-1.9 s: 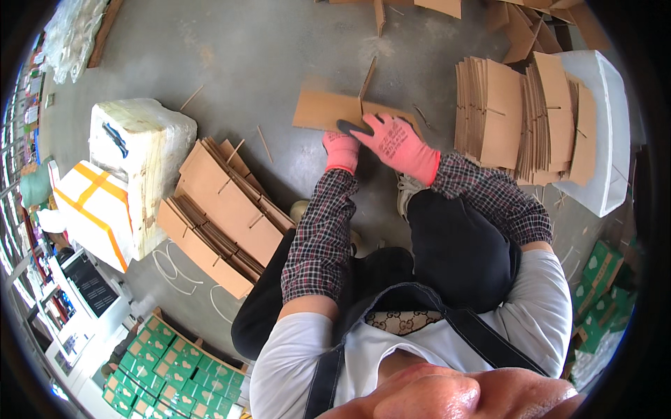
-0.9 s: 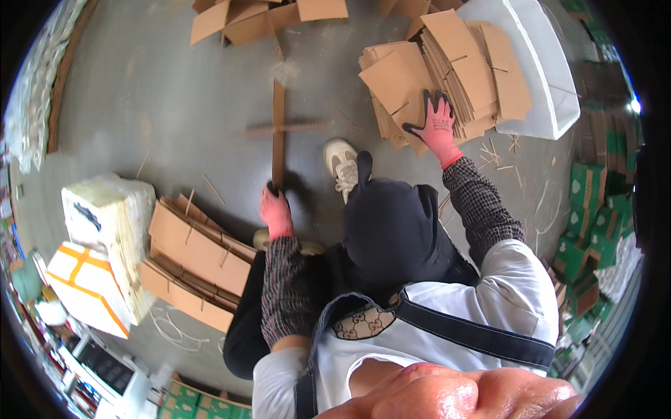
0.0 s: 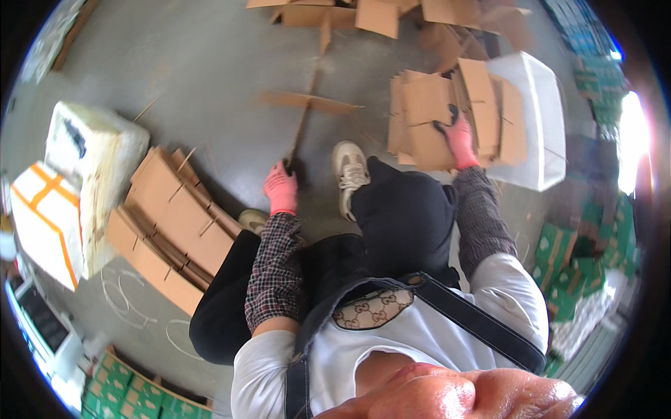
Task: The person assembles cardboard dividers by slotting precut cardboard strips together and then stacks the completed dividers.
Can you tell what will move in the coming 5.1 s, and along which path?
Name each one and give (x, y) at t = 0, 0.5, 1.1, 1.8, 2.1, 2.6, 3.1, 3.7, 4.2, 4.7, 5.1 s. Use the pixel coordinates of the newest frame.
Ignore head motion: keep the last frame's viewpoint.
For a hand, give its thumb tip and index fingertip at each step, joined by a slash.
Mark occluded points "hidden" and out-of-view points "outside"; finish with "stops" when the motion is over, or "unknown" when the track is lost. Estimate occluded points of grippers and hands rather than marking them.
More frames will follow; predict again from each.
short one-slot cardboard strip: (309, 103) (314, 87) (305, 87) hidden hidden hidden hidden hidden hidden hidden hidden
short one-slot cardboard strip: (430, 120) (292, 137) (292, 127) hidden hidden hidden hidden hidden hidden hidden hidden
long two-slot cardboard strip: hidden hidden hidden (163, 211) (163, 216) (210, 129) (312, 145) (310, 152) (299, 134) (278, 131) (298, 113)
short one-slot cardboard strip: hidden (425, 114) (425, 114) (425, 114) (420, 124) (427, 127) (311, 117) (315, 124) (302, 127) (279, 116) (300, 84)
short one-slot cardboard strip: hidden hidden hidden hidden hidden hidden (427, 123) (427, 123) (427, 123) (406, 139) (290, 136)
left hand: (295, 173)/(283, 161) (300, 158)/(297, 156) (300, 156)/(290, 137) (196, 213)/(170, 221) (185, 212)/(166, 219) (208, 160)/(191, 150) (310, 148)/(303, 139) (311, 153)/(308, 139) (297, 147)/(289, 133) (281, 179)/(267, 168) (300, 140)/(293, 135)
right hand: (435, 123)/(451, 106) (318, 151)/(297, 140) (307, 130)/(293, 117) (439, 6)/outside (400, 145)/(418, 124) (436, 126)/(439, 113) (322, 133)/(309, 118) (323, 143)/(313, 121) (346, 131)/(350, 105) (416, 152)/(431, 129) (317, 142)/(299, 133)

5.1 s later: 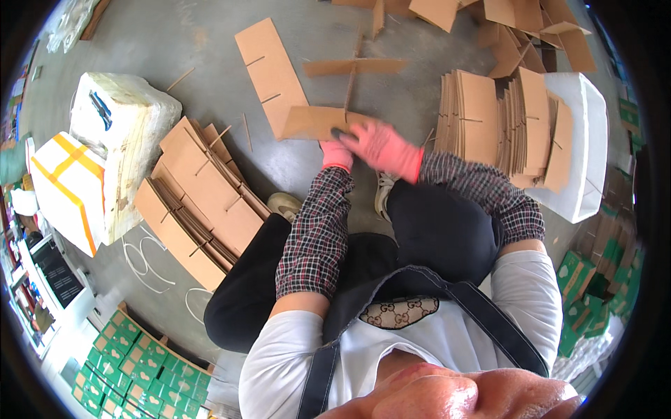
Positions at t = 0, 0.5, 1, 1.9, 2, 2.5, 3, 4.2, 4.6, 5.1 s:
long two-slot cardboard strip: (349, 96) (371, 87) hidden hidden hidden hidden hidden hidden hidden hidden
long two-slot cardboard strip: (272, 76) (272, 76) (278, 84) (345, 110) (344, 112) (344, 105) (336, 117) (356, 114) (362, 118) (345, 92)
short one-slot cardboard strip: (354, 66) (374, 61) hidden hidden hidden hidden hidden hidden hidden hidden
short one-slot cardboard strip: (341, 125) (362, 109) hidden hidden hidden hidden hidden hidden hidden hidden
short one-slot cardboard strip: (479, 119) (479, 119) (479, 119) (452, 89) (409, 78) (342, 116) (330, 111) (350, 108) (354, 116) (343, 83)
left hand: (348, 126)/(341, 119) (311, 127)/(297, 122) (282, 117)/(276, 112) (328, 156)/(317, 143) (331, 156)/(315, 137) (347, 128)/(338, 119) (337, 140)/(329, 131) (346, 139)/(338, 123) (353, 145)/(347, 123) (340, 131)/(311, 103)
right hand: (367, 134)/(349, 120) (387, 117)/(371, 100) unknown

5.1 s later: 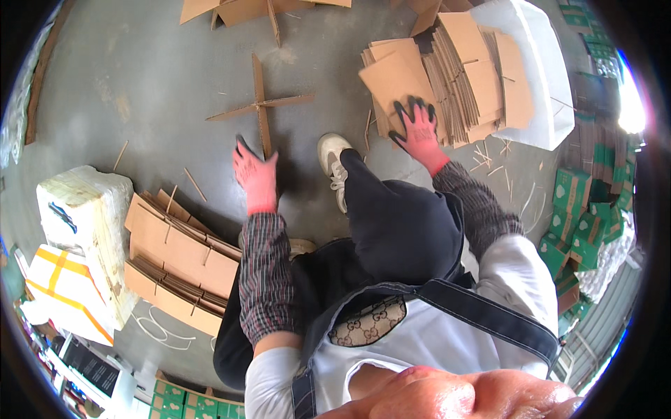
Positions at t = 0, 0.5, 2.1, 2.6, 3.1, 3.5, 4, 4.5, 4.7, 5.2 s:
long two-slot cardboard strip: (262, 115) (252, 106) hidden hidden hidden hidden hidden hidden hidden hidden
short one-slot cardboard strip: (260, 105) (246, 80) hidden hidden hidden hidden hidden hidden hidden hidden
short one-slot cardboard strip: (399, 94) (268, 78) hidden hidden hidden hidden hidden hidden hidden hidden
long two-slot cardboard strip: hidden hidden (169, 235) (157, 221) (263, 116) (305, 114) (286, 100) stops
short one-slot cardboard strip: hidden (408, 89) (408, 89) (418, 66) (381, 89) (424, 81) (286, 122) (269, 101) (277, 98) (276, 99)
left hand: (274, 152)/(238, 137) (266, 153)/(252, 141) (238, 179)/(209, 180) (181, 217)/(160, 242) (251, 148)/(239, 140) (286, 129)/(283, 116) (281, 135)/(279, 126) (282, 141)/(272, 115) stops
right hand: (396, 128)/(411, 98) (329, 94)/(315, 74) unknown

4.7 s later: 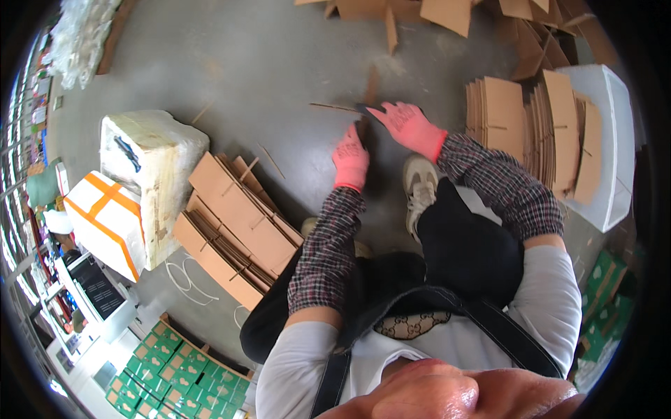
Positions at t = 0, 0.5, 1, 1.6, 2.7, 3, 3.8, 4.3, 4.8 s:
short one-slot cardboard strip: (362, 110) (359, 110) (357, 111) (358, 113) (356, 105) (357, 95) (383, 86) hidden hidden
short one-slot cardboard strip: (504, 124) (504, 124) (504, 124) (504, 124) (426, 85) (354, 155) (356, 137) hidden hidden
left hand: (362, 145)/(356, 123) (362, 146)/(356, 124) (367, 151)/(361, 129) (364, 147)/(360, 126) (353, 160)/(345, 151) (360, 155)/(354, 152) (326, 164)/(324, 147) (307, 247)/(287, 210) (240, 216)/(226, 198)
right hand: (393, 119)/(369, 103) (396, 124)/(374, 109) (397, 126)/(375, 113) (398, 126)/(375, 111) (467, 132)/(471, 106) (404, 163)/(380, 155) (401, 143)/(378, 133) unknown

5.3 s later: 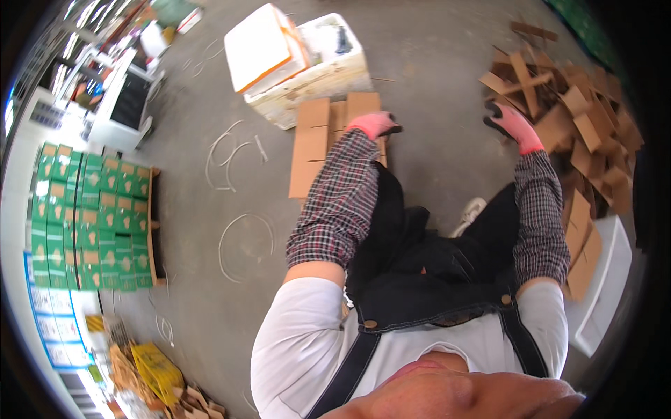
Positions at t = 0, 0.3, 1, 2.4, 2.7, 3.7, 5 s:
stack of long cardboard strips: (330, 141) (330, 141) (330, 141) (348, 148) (345, 150) (344, 139) (347, 135)
left hand: (399, 129)/(389, 127) (396, 127)/(392, 132) (382, 166)/(360, 143) (390, 180)/(374, 160) (356, 167)/(348, 154) (347, 159)/(340, 143) (323, 148)/(298, 134)
right hand: (486, 121)/(487, 107) (498, 119)/(498, 108) (489, 160)/(487, 140) (380, 143)/(378, 143) (381, 145)/(379, 146) (377, 143)/(378, 144) (372, 150)/(377, 156)

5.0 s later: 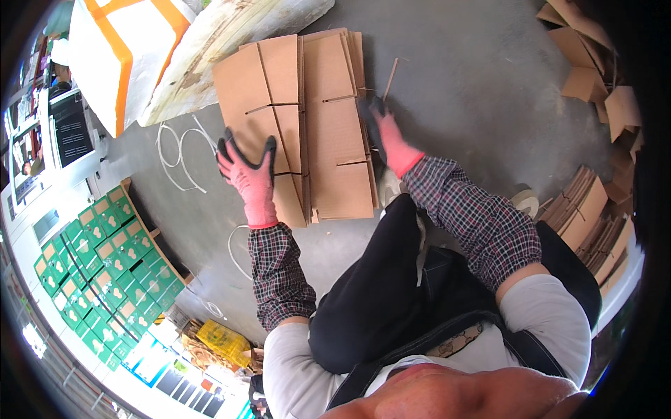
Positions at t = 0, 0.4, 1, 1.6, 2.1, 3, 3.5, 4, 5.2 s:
stack of long cardboard strips: (304, 126) (293, 133) (344, 113) stops
long two-slot cardboard strip: (252, 131) (250, 136) (248, 128) (488, 122) (522, 119) (525, 130) (508, 142) (527, 111) (538, 126)
short one-slot cardboard strip: hidden hidden (594, 236) (575, 200) (603, 172) (540, 131) (523, 137) (545, 105) (556, 122)
short one-slot cardboard strip: hidden hidden hidden hidden (609, 234) (609, 234) (599, 232) (615, 213) (592, 176)
left hand: (272, 145)/(225, 138) (297, 138)/(256, 125) (253, 140)/(241, 132) (473, 124)/(479, 92) (497, 137)/(507, 115) (507, 148)/(514, 127) (456, 187)/(463, 150) (484, 147)/(491, 121) (497, 156)/(505, 137)
right hand: (357, 111)/(368, 104) (478, 33)/(466, 25) (600, 267)/(604, 259) (553, 216)/(579, 213) (591, 210)/(606, 200) (542, 155)/(544, 129) (564, 211)/(583, 213) (588, 214)/(602, 206) (529, 162)/(533, 138)

